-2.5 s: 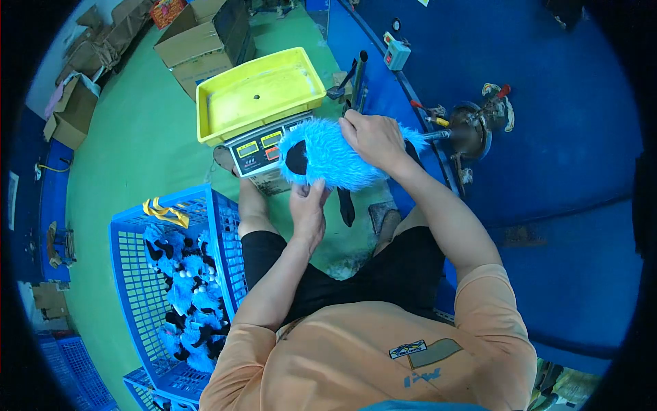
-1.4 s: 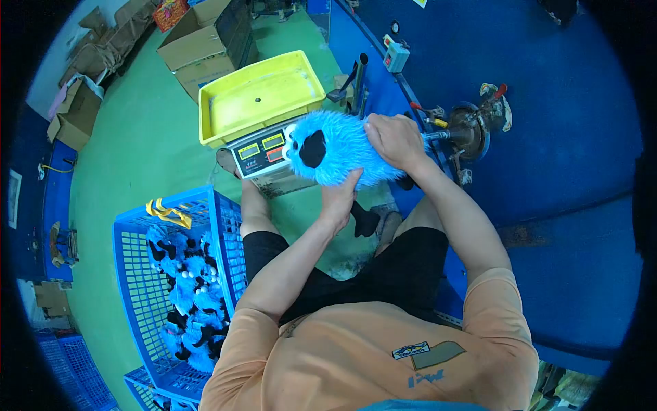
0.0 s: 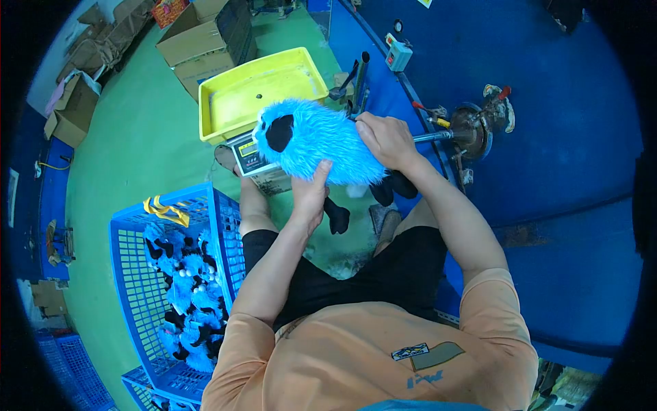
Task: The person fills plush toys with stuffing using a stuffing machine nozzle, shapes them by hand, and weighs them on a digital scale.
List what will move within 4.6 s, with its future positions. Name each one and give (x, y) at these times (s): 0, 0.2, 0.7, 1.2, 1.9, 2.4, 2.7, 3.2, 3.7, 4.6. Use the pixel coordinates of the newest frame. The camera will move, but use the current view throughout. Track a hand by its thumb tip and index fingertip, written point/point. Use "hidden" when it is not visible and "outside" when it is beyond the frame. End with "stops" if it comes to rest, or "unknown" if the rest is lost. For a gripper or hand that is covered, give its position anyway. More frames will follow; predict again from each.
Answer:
blue furry plush toy: (322, 144) (320, 145) (315, 140) (204, 62) (248, 99) (248, 99) (248, 99) (201, 95) (119, 356) hidden
left hand: (326, 162)/(317, 156) (325, 163)/(316, 158) (313, 155)/(307, 153) (184, 85)/(202, 94) (293, 208)/(297, 211) (227, 175)/(235, 179) (226, 122)/(232, 130) (201, 107)/(218, 111) (122, 359)/(123, 358) (211, 287)/(207, 288)

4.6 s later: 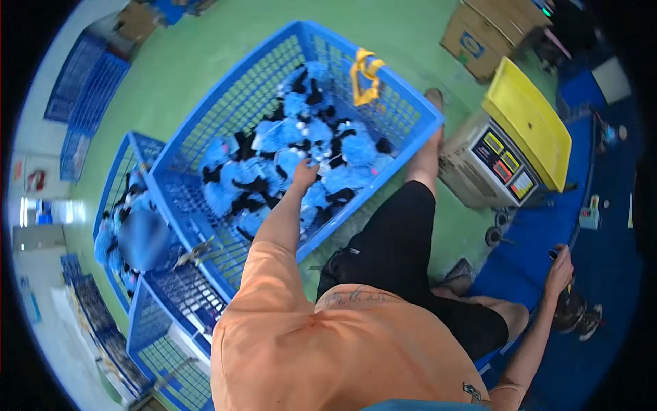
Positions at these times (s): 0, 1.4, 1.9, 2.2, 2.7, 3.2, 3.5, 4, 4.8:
blue furry plush toy: (295, 162) (373, 96) (503, 212) (515, 237) (486, 247) (507, 239) (502, 238) (513, 232) (491, 183)
left hand: (317, 166)/(309, 161) (342, 89)/(356, 71) (494, 172)/(525, 192) (517, 218)/(522, 219) (498, 222)/(497, 217) (486, 249)/(507, 220) (482, 238)/(499, 222) (513, 236)/(521, 209) (494, 178)/(487, 160)
right hand: (563, 250)/(557, 249) (551, 233)/(550, 230) (514, 249)/(535, 224) (515, 265)/(544, 252) (511, 261)/(513, 241) (522, 247)/(523, 229) (508, 258)/(506, 244) (536, 238)/(540, 225) (518, 259)/(520, 242)

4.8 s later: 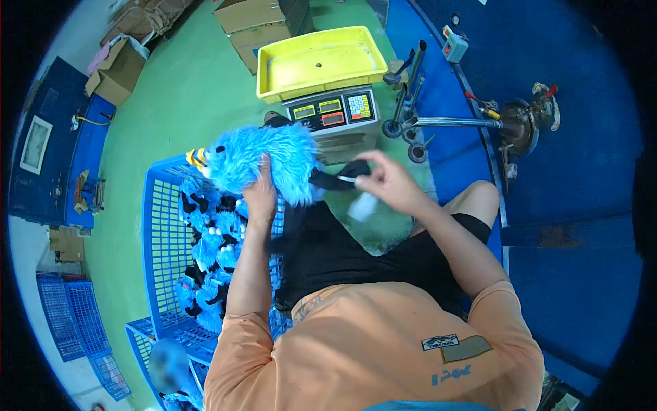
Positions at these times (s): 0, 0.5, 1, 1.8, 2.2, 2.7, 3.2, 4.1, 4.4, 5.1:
blue furry plush toy: (267, 162) (292, 159) (303, 169) (303, 170) (300, 161) (419, 118) (426, 131) (425, 129) (423, 134) (471, 134)
left hand: (268, 157)/(264, 149) (273, 155)/(290, 147) (295, 175)/(301, 167) (294, 167)/(308, 151) (297, 172)/(290, 163) (410, 124)/(410, 133) (394, 144)/(393, 143) (389, 131)/(396, 123) (385, 141)/(392, 129) (402, 127)/(404, 114)
right hand: (362, 171)/(355, 157) (352, 177)/(351, 173) (352, 176)/(342, 172) (343, 194)/(343, 186) (383, 139)/(382, 136) (495, 124)/(494, 116) (398, 108)/(409, 111) (428, 129)/(429, 110) (422, 136)/(418, 113) (470, 123)/(467, 112)

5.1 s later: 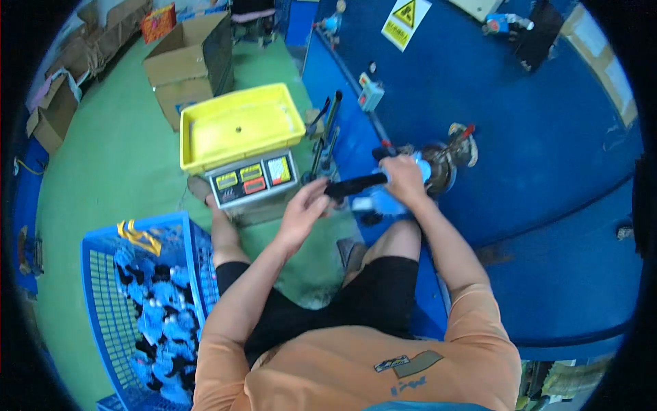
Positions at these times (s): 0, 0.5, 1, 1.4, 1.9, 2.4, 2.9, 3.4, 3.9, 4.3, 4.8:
blue furry plush toy: (390, 189) (361, 200) (387, 188) (374, 195) (369, 195) (370, 192) (378, 193) (374, 193) stops
left hand: (324, 197)/(325, 182) (315, 195)/(311, 189) (337, 186)/(339, 185) (320, 188)/(320, 185) (315, 191)/(314, 188) (314, 200)/(315, 201) (334, 199)/(333, 199) (319, 198)/(318, 197) (312, 196)/(311, 191) (311, 195)/(308, 188) (315, 191)/(315, 193)
right hand: (388, 175)/(384, 166) (345, 190)/(342, 180) (380, 179)/(375, 169) (364, 180)/(359, 173) (358, 181)/(357, 174) (359, 180)/(359, 175) (373, 177)/(369, 169) (366, 183)/(362, 171) (355, 189)/(360, 178) (324, 190)/(322, 184) (397, 197)/(389, 198)

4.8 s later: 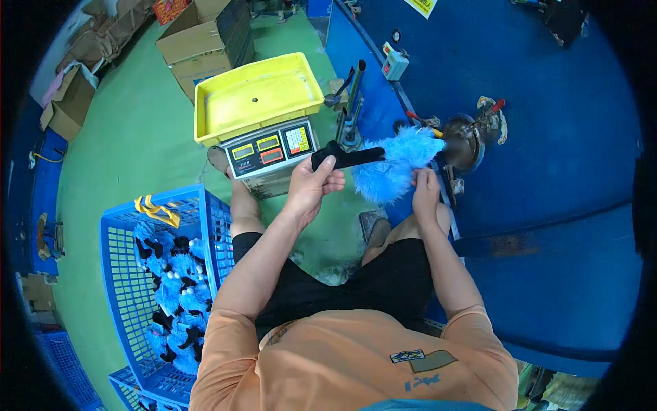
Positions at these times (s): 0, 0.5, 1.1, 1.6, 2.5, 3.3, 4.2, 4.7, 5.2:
left hand: (331, 162)/(330, 164) (323, 160)/(325, 164) (333, 166)/(333, 158) (334, 164)/(337, 169) (335, 170)/(337, 169) (334, 165)/(337, 165) (362, 148)/(355, 146) (352, 149)/(349, 150) (338, 156)/(339, 158)
right hand: (420, 171)/(412, 173) (419, 165)/(411, 170) (425, 168)/(421, 163) (420, 167)/(420, 161) (384, 156)/(386, 148) (377, 155)/(377, 148) (388, 152)/(385, 146) stops

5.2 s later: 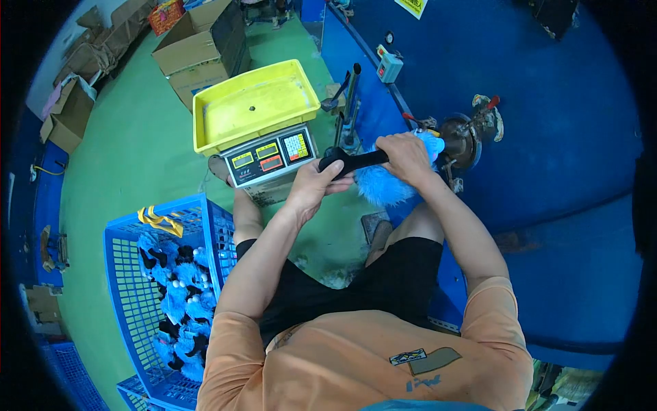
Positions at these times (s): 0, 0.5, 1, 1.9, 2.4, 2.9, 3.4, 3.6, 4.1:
blue furry plush toy: (394, 171) (394, 167) (388, 169) (393, 168) (409, 163) (404, 167) (392, 171) (378, 174) (355, 180)
left hand: (336, 162)/(336, 164) (330, 174)/(331, 166) (329, 174)/(328, 167) (332, 170)/(335, 166) (348, 159)/(349, 159) (349, 147)/(350, 153) (324, 171)/(326, 171) (310, 185)/(311, 183) (284, 212)/(316, 208)
right hand: (382, 157)/(383, 148) (332, 168)/(340, 159) (337, 166)/(339, 158) (358, 166)/(355, 152) (396, 157)/(398, 147) (394, 159)/(392, 147) (377, 162)/(376, 152) (362, 165)/(362, 156) (336, 172)/(332, 157)

